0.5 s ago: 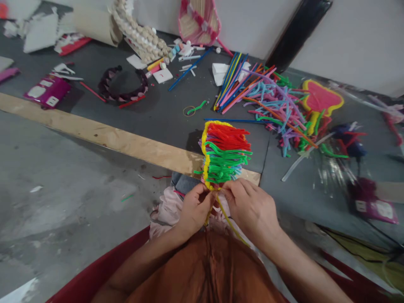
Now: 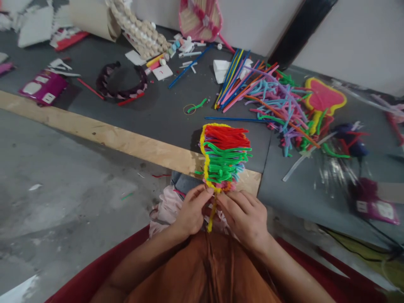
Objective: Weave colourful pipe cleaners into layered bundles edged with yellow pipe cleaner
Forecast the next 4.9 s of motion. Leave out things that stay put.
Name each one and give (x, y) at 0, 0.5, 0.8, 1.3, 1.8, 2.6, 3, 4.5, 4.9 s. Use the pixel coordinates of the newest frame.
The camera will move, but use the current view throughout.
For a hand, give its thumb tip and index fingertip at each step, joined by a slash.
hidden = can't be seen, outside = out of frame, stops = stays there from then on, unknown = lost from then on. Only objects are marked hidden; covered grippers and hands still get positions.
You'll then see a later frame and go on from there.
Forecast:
multicoloured pipe cleaner weave with yellow edging: (224, 157) (224, 157) (225, 157) (225, 156) (226, 155) (230, 157) stops
left hand: (216, 189)/(217, 190) (220, 190)/(219, 190) (221, 187)/(215, 192) (223, 190)/(221, 189) (225, 192)/(222, 191) (223, 188)/(221, 189) (225, 190)/(224, 192) stops
right hand: (221, 200)/(216, 196) (224, 205)/(221, 201) (225, 204)/(219, 199) (226, 206)/(218, 190) (227, 204)/(222, 194) (229, 202)/(222, 197) (228, 199)/(224, 196) (228, 202)/(223, 198) (226, 197)/(225, 196)

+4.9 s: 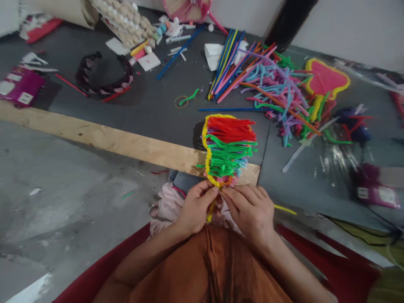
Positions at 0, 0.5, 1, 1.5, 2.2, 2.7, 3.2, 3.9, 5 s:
left hand: (221, 187)/(222, 185) (222, 188)/(223, 186) (221, 187)/(223, 185) (222, 188)/(222, 187) (224, 188)/(226, 190) (223, 186)/(222, 192) (223, 185)/(223, 187) (223, 187)/(217, 189) (219, 186)/(212, 187)
right hand: (224, 193)/(223, 192) (223, 189)/(223, 183) (226, 194)/(223, 192) (228, 189)/(225, 183) (224, 182)/(222, 183) (224, 190)/(217, 186) (231, 191)/(225, 190) (223, 181)/(223, 181) (284, 206)/(275, 206)

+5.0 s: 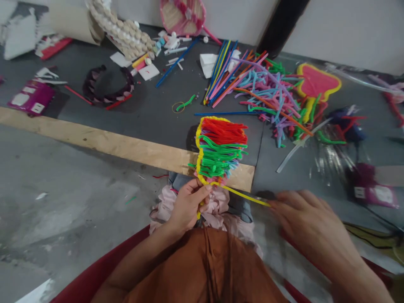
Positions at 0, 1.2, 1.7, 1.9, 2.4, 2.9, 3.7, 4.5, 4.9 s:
multicoloured pipe cleaner weave with yellow edging: (220, 151) (219, 151) (214, 150) (212, 149) (214, 150) (216, 151) (212, 147) (209, 144) (210, 144)
left hand: (213, 186)/(208, 188) (212, 189)/(208, 189) (208, 189)/(204, 189) (207, 186)/(202, 187) (207, 185)/(206, 186) (212, 190)/(209, 187) (204, 192)/(202, 191) (201, 182)/(202, 184) (201, 181)/(202, 184)
right hand: (278, 206)/(270, 206) (220, 192)/(218, 192) (212, 190)/(210, 192) (215, 198)/(211, 205) (240, 222)/(238, 229) (227, 191)/(218, 183) (214, 183)/(210, 189) (213, 179)/(209, 183) (213, 181)/(207, 184)

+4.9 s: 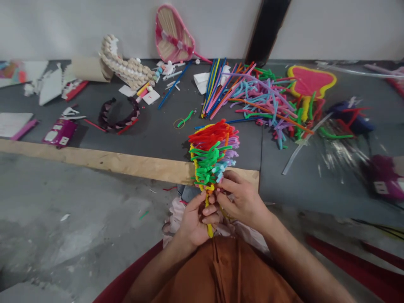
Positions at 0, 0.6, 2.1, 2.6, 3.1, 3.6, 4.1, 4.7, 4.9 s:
multicoloured pipe cleaner weave with yellow edging: (212, 154) (212, 153) (208, 156) (206, 152) (211, 153) (212, 151) (207, 154) (204, 151) (203, 150)
right hand: (219, 190)/(212, 193) (219, 183)/(220, 180) (220, 176)/(221, 185) (212, 179)/(207, 181) (220, 179)/(219, 183) (218, 175)/(223, 173) (213, 178)/(209, 178) (214, 176)/(210, 183) (215, 177)/(207, 182)

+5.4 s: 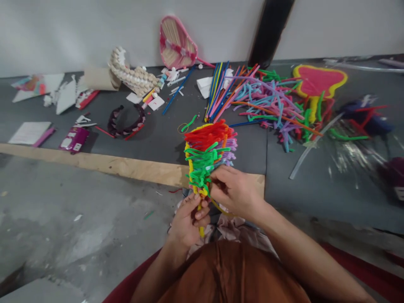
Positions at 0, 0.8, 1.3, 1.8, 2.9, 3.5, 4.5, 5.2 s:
multicoloured pipe cleaner weave with yellow edging: (208, 155) (208, 153) (211, 151) (207, 150) (189, 145) (186, 146) (204, 142) (191, 141)
left hand: (201, 196)/(199, 199) (202, 190)/(202, 195) (200, 188)/(203, 193) (194, 187)/(197, 189) (183, 182)/(185, 183) (185, 179)/(187, 183) (198, 186)/(200, 194) (190, 177)/(193, 178)
right hand: (215, 183)/(212, 187) (215, 180)/(218, 186) (220, 180)/(219, 180) (215, 174)/(217, 182) (219, 167)/(213, 168) (216, 151)/(212, 150) (197, 169)/(198, 173) (204, 168)/(202, 175)

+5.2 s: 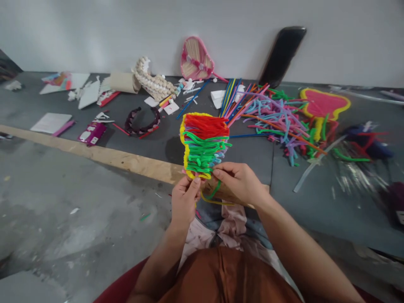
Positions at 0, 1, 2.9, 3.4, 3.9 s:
multicoloured pipe cleaner weave with yellow edging: (203, 145) (203, 115) (202, 120) (198, 120) (190, 113)
scissors: hidden outside hidden hidden (288, 198)
left hand: (199, 178)/(201, 180) (197, 143)/(196, 142) (200, 154)/(198, 151) (200, 152)/(197, 151) (207, 148)/(204, 148)
right hand: (213, 171)/(210, 178) (391, 139)/(379, 131) unknown

